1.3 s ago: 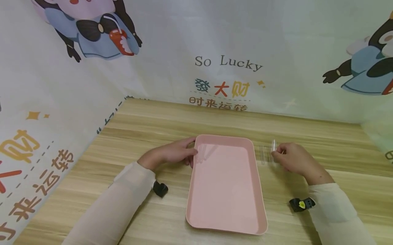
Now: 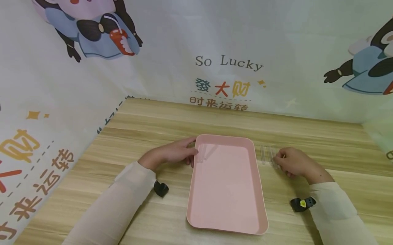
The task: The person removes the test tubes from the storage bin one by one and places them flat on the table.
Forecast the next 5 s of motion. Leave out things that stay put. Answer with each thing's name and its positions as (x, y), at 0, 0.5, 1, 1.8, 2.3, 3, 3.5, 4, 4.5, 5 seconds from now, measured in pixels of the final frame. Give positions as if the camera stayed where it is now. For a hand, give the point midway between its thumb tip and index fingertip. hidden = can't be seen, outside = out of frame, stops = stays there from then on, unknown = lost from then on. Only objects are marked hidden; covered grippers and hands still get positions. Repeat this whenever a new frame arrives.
right hand: (264, 160) (264, 159) (263, 158) (263, 157) (260, 154) (253, 148) (235, 145) (220, 146) (211, 147) (207, 150)

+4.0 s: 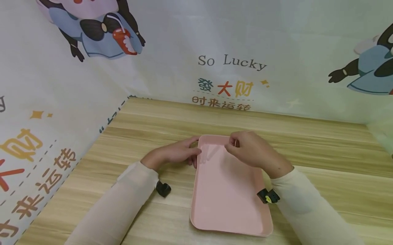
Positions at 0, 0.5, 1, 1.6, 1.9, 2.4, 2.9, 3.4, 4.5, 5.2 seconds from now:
clear test tube: (213, 152) (213, 152) (213, 152) (211, 156) (211, 156) (210, 155) (210, 154) (210, 154) (214, 151) (220, 145)
right hand: (223, 146) (214, 148) (210, 151) (210, 154) (211, 154) (211, 155) (210, 157) (210, 158) (213, 155) (217, 152)

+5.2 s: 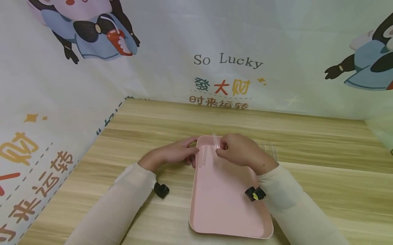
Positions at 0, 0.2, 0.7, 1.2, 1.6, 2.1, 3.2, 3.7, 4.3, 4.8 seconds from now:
clear test tube: (217, 144) (220, 142) (225, 140) (233, 139) (240, 140) (250, 144) (274, 145) (279, 149) (280, 152) (280, 154)
right hand: (215, 151) (218, 150) (224, 148) (231, 148) (236, 150) (245, 153) (265, 151) (269, 154) stops

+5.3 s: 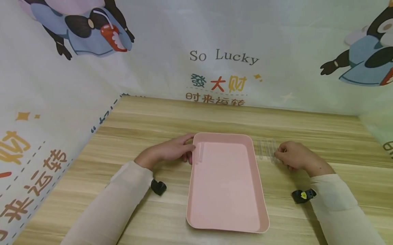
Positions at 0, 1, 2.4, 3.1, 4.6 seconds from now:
right hand: (266, 154) (265, 154) (265, 154) (264, 152) (259, 149)

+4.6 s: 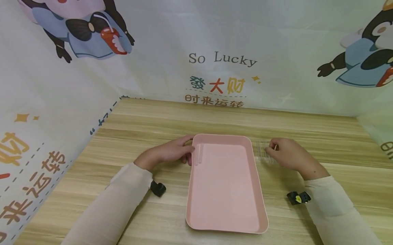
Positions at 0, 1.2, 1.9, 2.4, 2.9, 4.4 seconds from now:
right hand: (257, 150) (253, 148) (242, 140) (232, 138) (220, 139) (202, 146)

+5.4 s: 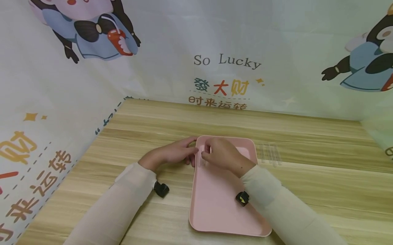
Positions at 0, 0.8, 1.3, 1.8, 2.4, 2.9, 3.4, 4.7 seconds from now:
right hand: (201, 152) (202, 157) (202, 158) (204, 158) (204, 160) (205, 160) (205, 161) (209, 156)

